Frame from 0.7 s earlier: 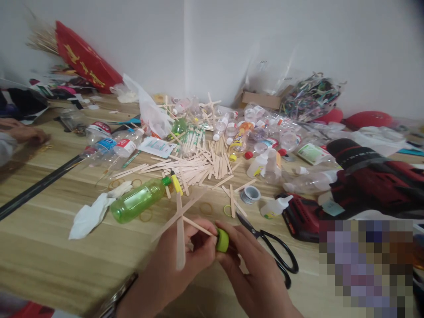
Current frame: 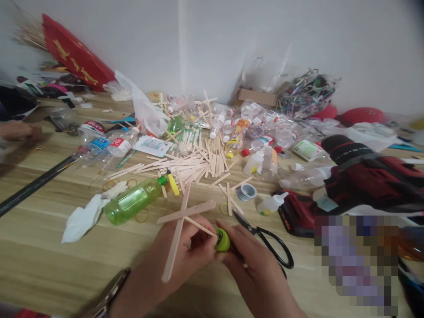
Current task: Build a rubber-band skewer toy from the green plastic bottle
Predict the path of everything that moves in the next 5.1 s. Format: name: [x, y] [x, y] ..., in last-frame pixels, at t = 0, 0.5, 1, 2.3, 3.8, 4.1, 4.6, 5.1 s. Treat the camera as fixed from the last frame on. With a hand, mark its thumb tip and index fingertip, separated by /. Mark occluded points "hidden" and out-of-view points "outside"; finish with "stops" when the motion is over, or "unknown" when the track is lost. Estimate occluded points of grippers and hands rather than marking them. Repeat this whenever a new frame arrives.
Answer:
green bottle cap: [222, 239] [220, 233] [218, 233] [219, 236] [215, 232] [214, 232] [214, 230] [220, 233]
wooden skewer with crossed-stick propeller: [197, 224] [197, 220] [197, 219] [197, 222] [196, 211] [196, 212] [198, 206] [184, 211]
left hand: [211, 235]/[213, 243] [209, 231]/[211, 238] [209, 232]/[210, 237] [210, 237]/[209, 246] [205, 227]/[214, 226] [203, 228]/[211, 230] [203, 222]/[211, 223] [168, 185]/[171, 197]
right hand: [217, 248]/[211, 222] [221, 236]/[212, 217] [220, 238]/[212, 218] [222, 241]/[215, 220] [212, 239]/[203, 225] [212, 239]/[202, 229] [213, 234]/[204, 229] [222, 241]/[217, 237]

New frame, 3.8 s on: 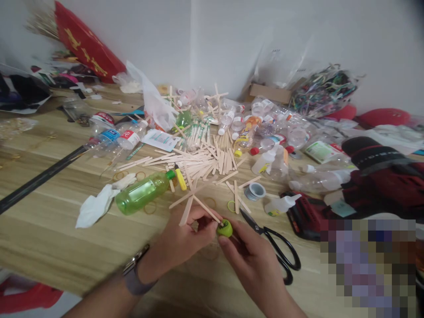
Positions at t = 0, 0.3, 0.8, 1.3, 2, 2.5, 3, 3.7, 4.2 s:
green bottle cap: [225, 229] [224, 229] [223, 228] [228, 231] [199, 196] stops
wooden skewer with crossed-stick propeller: [205, 208] [205, 208] [207, 203] [194, 207] [202, 232] [198, 218] [199, 223] [194, 221] [202, 235]
left hand: [214, 223]/[223, 223] [213, 225]/[220, 227] [212, 219]/[220, 220] [178, 180]/[181, 192] [211, 204]/[213, 217] [206, 198]/[204, 213] [202, 204]/[205, 216] [199, 213]/[199, 225] [204, 208]/[206, 218]
right hand: [221, 235]/[212, 222] [221, 236]/[211, 225] [222, 231]/[212, 225] [229, 238]/[224, 234] [210, 197]/[211, 209] [206, 188]/[211, 198] [203, 190]/[207, 203] [201, 195]/[205, 208] [200, 195]/[203, 209]

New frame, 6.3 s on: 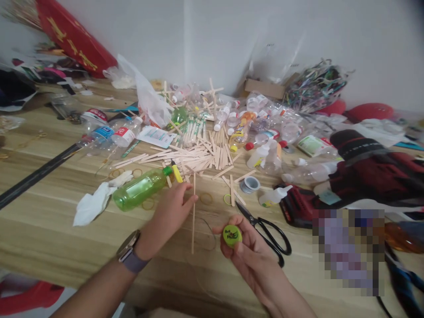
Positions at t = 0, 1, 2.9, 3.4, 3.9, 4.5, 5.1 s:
green bottle cap: [231, 235] [231, 221] [222, 229] [221, 221] [217, 217] [217, 219] [217, 221]
wooden skewer with crossed-stick propeller: [193, 213] [197, 191] stops
black scissors: [262, 230] [258, 231] hidden [256, 260] [257, 254] [251, 258] [251, 259]
left hand: [194, 195]/[194, 192] [238, 216]/[236, 212] [230, 237]/[223, 221] [227, 223]/[224, 218] [212, 214]/[217, 213] [216, 225]/[219, 212] [218, 225]/[218, 217]
right hand: [236, 242]/[232, 227] [270, 241]/[260, 223] unknown

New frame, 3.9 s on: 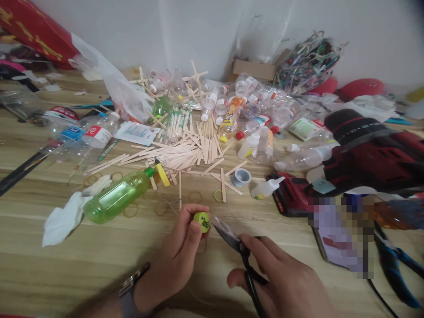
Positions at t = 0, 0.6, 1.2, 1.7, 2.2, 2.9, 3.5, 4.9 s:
black scissors: [247, 257] [241, 264] [241, 264] [238, 252] [241, 249] [238, 256] [237, 250] [236, 249]
left hand: [195, 220]/[204, 215] [201, 232]/[204, 216] [204, 231]/[205, 220] [199, 205]/[208, 218] [194, 203]/[205, 215] [194, 214]/[201, 216] [197, 203]/[205, 216] [195, 210]/[206, 212]
right hand: [235, 266]/[235, 241] [233, 277]/[235, 250] [227, 278]/[237, 248] [223, 260]/[233, 239] [223, 269]/[234, 241] [220, 273]/[233, 247] [223, 257]/[233, 237] [219, 258]/[234, 242]

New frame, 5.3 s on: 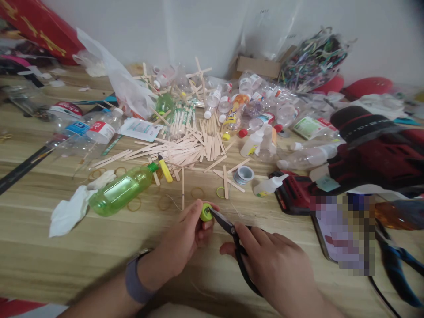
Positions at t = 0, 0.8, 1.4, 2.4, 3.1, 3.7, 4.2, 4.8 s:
black scissors: [240, 239] [242, 244] [239, 240] [237, 242] [239, 244] [237, 243] [260, 229] [241, 251]
left hand: [208, 199]/[218, 212] [199, 199]/[207, 207] [198, 200]/[207, 210] [198, 197]/[200, 225] [197, 198]/[204, 216] [199, 203]/[207, 215] [193, 201]/[201, 228] [194, 208]/[206, 217]
right hand: [225, 246]/[237, 234] [223, 258]/[237, 238] [226, 246]/[237, 230] [225, 249]/[235, 236] [219, 257]/[231, 235] [221, 251]/[235, 237] [240, 237]/[249, 219] [222, 270]/[236, 243]

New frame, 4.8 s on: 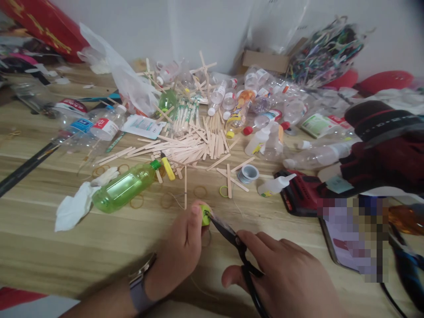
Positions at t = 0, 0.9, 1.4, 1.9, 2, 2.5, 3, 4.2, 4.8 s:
black scissors: [244, 253] [241, 243] [247, 242] [245, 244] [246, 244] [242, 246] [240, 244] [249, 244] [244, 243]
left hand: [197, 207]/[208, 216] [203, 202]/[211, 222] [201, 196]/[204, 229] [201, 193]/[207, 213] [200, 194]/[206, 214] [200, 205]/[209, 220] [204, 197]/[207, 224] [203, 198]/[203, 228] [209, 197]/[209, 223]
right hand: [224, 272]/[239, 244] [226, 253]/[239, 239] [231, 260]/[241, 233] [227, 257]/[235, 230] [228, 257]/[236, 232] [225, 256]/[238, 240] [227, 249]/[239, 240] [231, 259]/[241, 234] [231, 250]/[242, 234]

